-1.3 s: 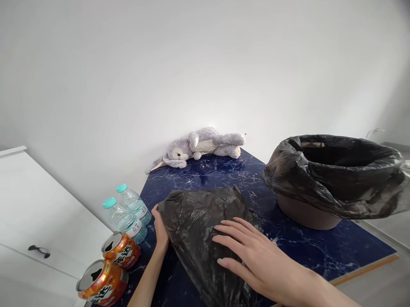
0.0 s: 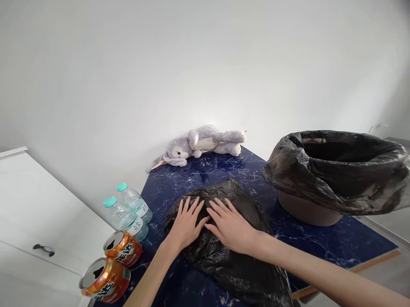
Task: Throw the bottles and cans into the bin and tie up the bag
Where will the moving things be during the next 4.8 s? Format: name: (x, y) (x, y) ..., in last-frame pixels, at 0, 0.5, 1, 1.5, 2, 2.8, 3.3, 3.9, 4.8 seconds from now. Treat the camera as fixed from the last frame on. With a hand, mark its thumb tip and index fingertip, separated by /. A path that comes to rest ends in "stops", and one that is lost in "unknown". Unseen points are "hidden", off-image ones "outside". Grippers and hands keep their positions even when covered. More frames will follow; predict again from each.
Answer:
empty black plastic bag: (223, 240) (226, 238) (221, 236) (201, 229) (202, 226) (195, 234) (200, 232) (217, 209) (216, 196)
left hand: (206, 219)/(205, 202) (192, 224)/(191, 209) (181, 252)/(184, 241) (183, 265)/(183, 267) (179, 241)/(182, 224) (173, 273)/(167, 243) (165, 263)/(160, 243) (208, 217)/(208, 202) (183, 214)/(185, 212)
right hand: (207, 225)/(206, 208) (224, 219)/(223, 204) (260, 285)/(256, 283) (242, 208)/(240, 208) (214, 219)/(206, 203) (215, 209)/(212, 198) (201, 301)/(193, 233) (225, 207)/(224, 193) (212, 212)/(207, 201)

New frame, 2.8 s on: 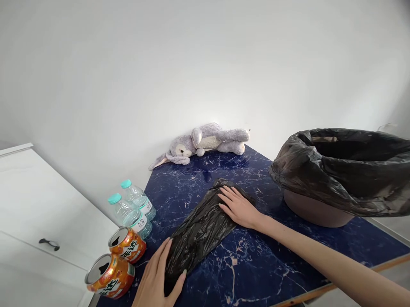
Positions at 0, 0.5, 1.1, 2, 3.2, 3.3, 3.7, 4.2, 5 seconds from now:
empty black plastic bag: (201, 230) (207, 228) (222, 206) (221, 193) (267, 170) stops
brown plastic bin: (324, 194) (324, 194) (324, 194) (324, 194) (324, 194) (324, 194) (318, 198) (215, 207) (218, 206)
black bin liner bag: (341, 173) (341, 173) (341, 173) (341, 173) (341, 173) (341, 173) (322, 169) (209, 197) (217, 195)
left hand: (177, 269)/(171, 240) (171, 259)/(165, 239) (213, 215)/(212, 199) (187, 211)/(188, 209) (194, 215)/(195, 215) (195, 215)/(195, 215) (196, 215)/(197, 216) (192, 216)/(191, 211) (147, 213)/(150, 204)
right hand: (219, 206)/(216, 196) (207, 298)/(197, 230) (230, 205)/(228, 191) (215, 209)/(211, 199) (235, 186)/(226, 173) (260, 176)/(249, 158) (308, 168)/(301, 162) (223, 193)/(211, 195) (266, 167)/(249, 166)

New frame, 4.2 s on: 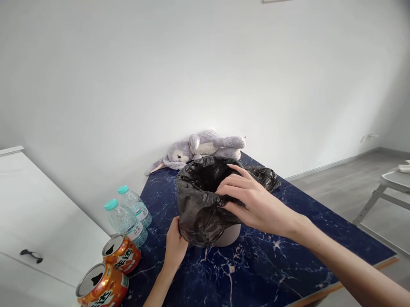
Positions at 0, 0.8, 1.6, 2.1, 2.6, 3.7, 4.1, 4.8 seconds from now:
black bin liner bag: (208, 203) (219, 199) stops
clear bottle with teal cap: (136, 207) (136, 207) (139, 179) (212, 144) (206, 184) hidden hidden hidden
clear bottle with teal cap: (126, 223) (126, 223) (126, 223) (126, 223) (126, 223) (116, 204) (198, 154) hidden
left hand: (190, 222)/(189, 218) (148, 219)/(151, 210) (135, 174)/(134, 167) (196, 125)/(184, 115) (206, 178)/(206, 174) (114, 184)/(108, 179) (192, 144)/(186, 135) (190, 148)/(192, 155)
right hand: (222, 199)/(211, 201) (263, 174)/(247, 173) (256, 188)/(250, 191) (255, 187)/(250, 191) (255, 186)/(250, 191) (253, 190)/(248, 193) stops

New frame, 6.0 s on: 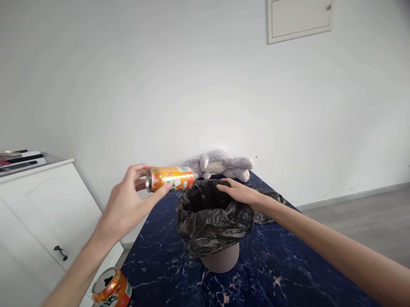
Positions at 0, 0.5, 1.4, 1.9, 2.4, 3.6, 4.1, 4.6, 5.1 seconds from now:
black bin liner bag: (215, 219) (215, 219) (215, 219) (215, 219) (213, 223) (207, 205) (205, 190) (209, 211) (209, 208)
orange soda can: (170, 179) (202, 202) (197, 206) (197, 206) (197, 206) hidden hidden hidden hidden
orange soda can: (112, 289) (112, 289) (168, 213) (187, 185) (212, 203) (212, 203) hidden hidden hidden
left hand: (170, 185)/(155, 170) (205, 202)/(201, 189) unknown
right hand: (216, 184)/(217, 179) (223, 184)/(218, 183) (226, 185)/(218, 183) (226, 186)/(218, 184) (225, 183)/(218, 183) (240, 174)/(245, 167) (276, 164)/(285, 164) (296, 200)/(289, 204) (238, 206)/(227, 191)

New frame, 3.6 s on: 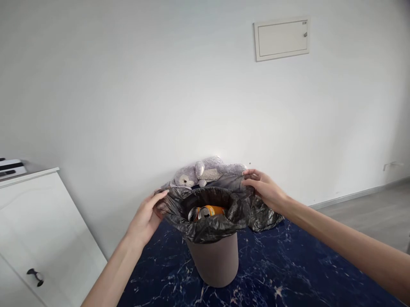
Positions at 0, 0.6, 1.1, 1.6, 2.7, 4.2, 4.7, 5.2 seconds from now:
black bin liner bag: (208, 215) (207, 199) (210, 221) (209, 218) (214, 209) stops
left hand: (171, 192)/(167, 192) (142, 202)/(126, 203) (127, 243)/(125, 243) (182, 217)/(177, 202) (210, 201)/(205, 211) (212, 200)/(188, 170) (206, 203)/(203, 204) (200, 203)/(203, 208)
right hand: (239, 182)/(243, 175) (274, 172)/(281, 172) (294, 207)/(288, 211) (238, 214)/(226, 199) (203, 176)/(206, 184) (199, 182)/(197, 195) unknown

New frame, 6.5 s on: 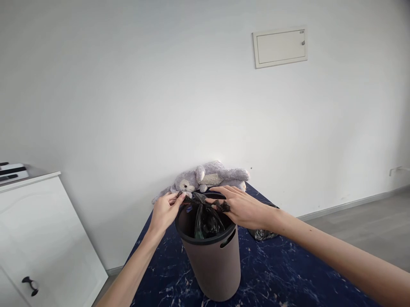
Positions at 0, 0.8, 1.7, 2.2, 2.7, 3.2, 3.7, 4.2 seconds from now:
black bin liner bag: (205, 217) (202, 223) (201, 198) (289, 181) (296, 213) (304, 249) (298, 253) (298, 253)
left hand: (189, 193)/(189, 200) (177, 197)/(179, 197) (174, 249)/(181, 258) (174, 251)/(181, 262) stops
right hand: (221, 208)/(203, 202) (198, 226)/(204, 215) (215, 157)/(215, 164) (291, 144)/(289, 148) unknown

